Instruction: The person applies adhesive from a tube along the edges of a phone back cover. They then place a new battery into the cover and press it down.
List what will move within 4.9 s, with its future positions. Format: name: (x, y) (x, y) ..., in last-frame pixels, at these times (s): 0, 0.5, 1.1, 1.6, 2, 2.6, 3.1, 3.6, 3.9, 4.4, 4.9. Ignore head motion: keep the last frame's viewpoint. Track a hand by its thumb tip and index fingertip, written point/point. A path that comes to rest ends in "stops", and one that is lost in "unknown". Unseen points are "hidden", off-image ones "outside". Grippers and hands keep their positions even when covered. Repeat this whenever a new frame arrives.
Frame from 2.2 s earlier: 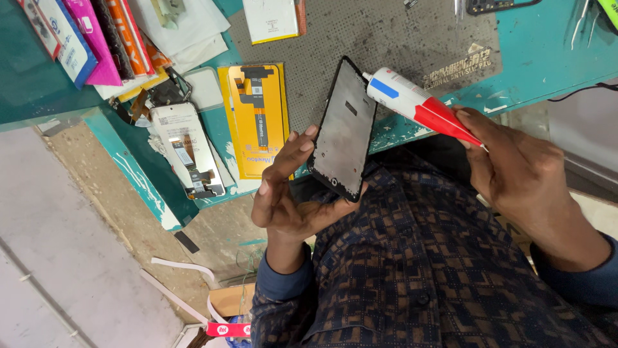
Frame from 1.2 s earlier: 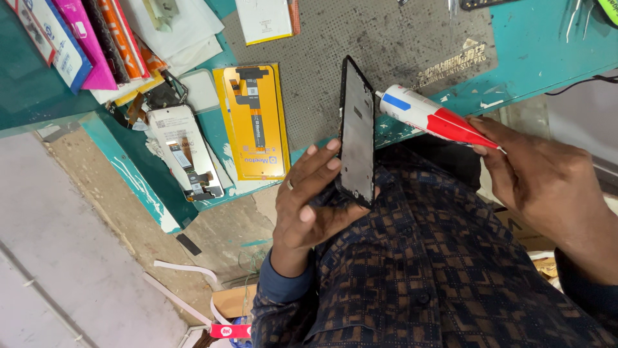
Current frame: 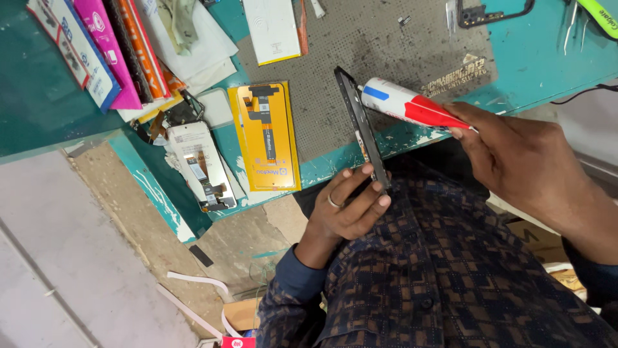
black phone frame with silver plate: (362, 129) (362, 132) (358, 133) (355, 132) (351, 131) (348, 126) (345, 125) (324, 147) (349, 156) (364, 175) (365, 179)
red and white glue tube: (413, 107) (417, 129) (425, 155) (435, 177) (438, 187) (443, 195) (449, 200) (581, 68) (558, 64) (541, 90) (517, 140)
left hand: (385, 184)/(387, 193) (386, 184)/(387, 197) (382, 187)/(383, 197) (379, 193)/(379, 198) (374, 189)/(374, 194) (372, 180)/(368, 187) (372, 176)/(363, 188) (246, 168)/(248, 74) (278, 112)/(328, 66) (291, 134)/(351, 85) (300, 149)/(357, 90)
right hand: (463, 141)/(456, 104) (471, 168)/(459, 128) (478, 196)/(468, 156) (487, 211)/(482, 180) (490, 221)/(483, 190) (494, 222)/(484, 193) (499, 223)/(495, 206) outside/(609, 88) outside/(585, 89) outside/(585, 115) (598, 181)/(596, 150)

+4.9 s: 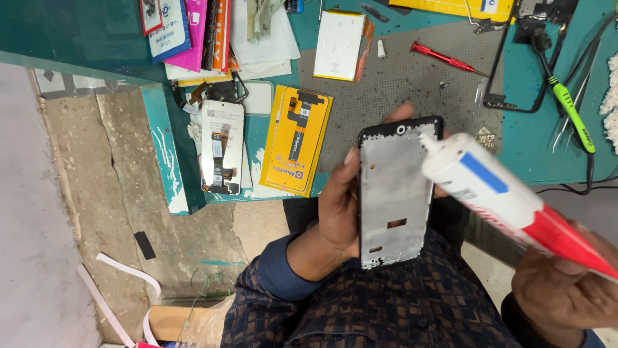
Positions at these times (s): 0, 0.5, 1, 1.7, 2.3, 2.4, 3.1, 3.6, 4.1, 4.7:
black phone frame with silver plate: (397, 193) (399, 195) (399, 196) (399, 196) (398, 197) (398, 197) (398, 196) (395, 185) (397, 148) (401, 142)
red and white glue tube: (512, 206) (481, 209) (479, 208) (480, 212) (482, 212) (483, 212) (554, 186) hidden hidden hidden
right hand: (572, 254)/(571, 231) (547, 250)/(558, 232) (544, 251)/(558, 229) (549, 255)/(558, 234) (547, 241)/(524, 224) (554, 260)/(564, 225) (561, 252)/(555, 232) unknown

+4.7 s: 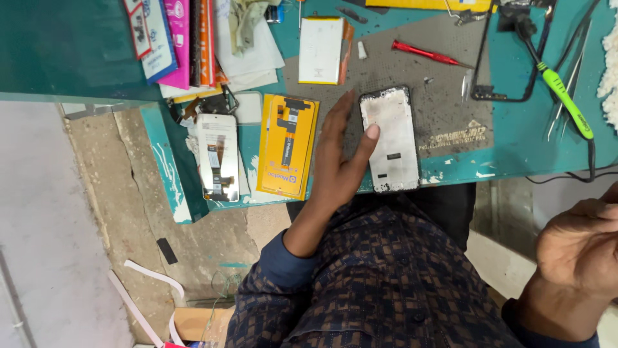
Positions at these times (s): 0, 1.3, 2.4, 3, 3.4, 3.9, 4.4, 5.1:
red and white glue tube: hidden (613, 150) outside outside outside outside outside outside
yellow-backed replacement screen: (289, 147) (294, 146) hidden outside outside hidden hidden (254, 143)
left hand: (376, 130)/(353, 92) (276, 170)/(246, 155) unknown
right hand: outside (613, 191)/(587, 174) outside outside/(617, 160) outside/(612, 158) outside/(613, 149) outside outside/(608, 182)

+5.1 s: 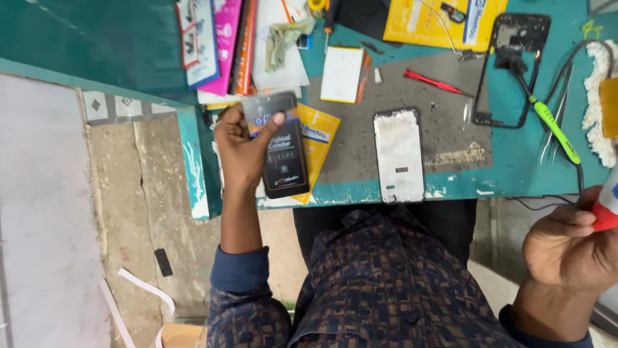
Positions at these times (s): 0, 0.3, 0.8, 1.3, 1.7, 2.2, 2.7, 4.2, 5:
red and white glue tube: (608, 198) outside outside outside outside (617, 226) outside outside outside
yellow-backed replacement screen: (278, 145) hidden hidden hidden hidden (307, 126) (300, 145) (268, 210) hidden
left hand: (283, 115)/(271, 102) outside unknown
right hand: (615, 222)/(599, 206) (613, 191)/(596, 168) outside/(617, 164) outside outside outside outside outside/(615, 182) outside/(600, 166)

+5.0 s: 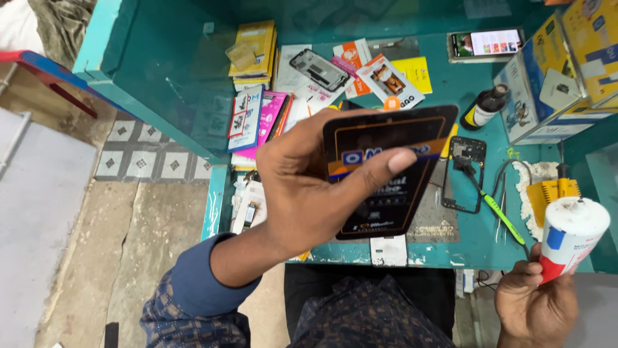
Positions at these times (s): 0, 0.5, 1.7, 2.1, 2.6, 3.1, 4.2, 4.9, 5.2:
red and white glue tube: (570, 237) (562, 233) (567, 290) (559, 289) (539, 250) (502, 241) (432, 229) (426, 226) (440, 219)
yellow-backed replacement screen: (384, 172) (419, 184) (295, 198) (294, 216) (304, 211) stops
stained pale green cloth: (305, 135) (305, 135) (305, 135) (305, 135) (305, 135) (305, 135) (406, 180) (393, 182) hidden
left hand: (400, 160)/(386, 129) (429, 170)/(415, 126) (318, 213)/(320, 200) (310, 211)/(311, 202) (394, 225)/(350, 185) (329, 184)/(315, 164) (371, 194)/(382, 185) (369, 178)/(371, 170) (303, 114)/(299, 112)
right hand: (564, 272)/(547, 255) (562, 267)/(545, 247) (577, 297)/(560, 282) (569, 300)/(551, 284) (546, 288)/(528, 267) (531, 269)/(508, 257) (473, 239)/(452, 232) (468, 239)/(448, 227) (478, 240)/(458, 228)

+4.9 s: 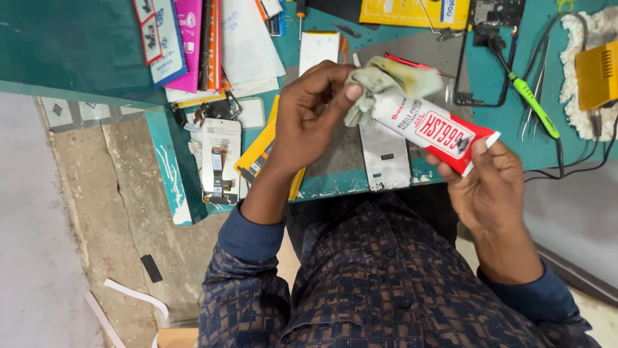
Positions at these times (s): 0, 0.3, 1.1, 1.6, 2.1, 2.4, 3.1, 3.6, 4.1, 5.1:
black phone frame with silver plate: (385, 148) (385, 148) (384, 143) (389, 141) (375, 133) (359, 142) (358, 156) (363, 157) stops
red and white glue tube: (432, 129) (448, 117) (423, 109) (431, 101) (538, 115) (557, 141) (517, 165) (504, 183) (499, 186) (503, 182)
stained pale green cloth: (386, 84) hidden hidden (237, 8) (237, 8) (237, 8) hidden hidden hidden hidden
left hand: (351, 86)/(353, 73) outside (367, 154)/(340, 120) (386, 133)/(369, 118) (366, 142)/(331, 95) (364, 141)/(328, 102) (369, 162)/(334, 139) (373, 167)/(339, 146) (373, 170)/(338, 150) (373, 169)/(338, 152)
right hand: (485, 139)/(459, 126) (497, 138)/(471, 124) (461, 126)/(442, 113) (467, 121)/(448, 107) (576, 159)/(551, 142) (602, 190)/(568, 171) (583, 217)/(557, 190) (570, 223)/(573, 205) stops

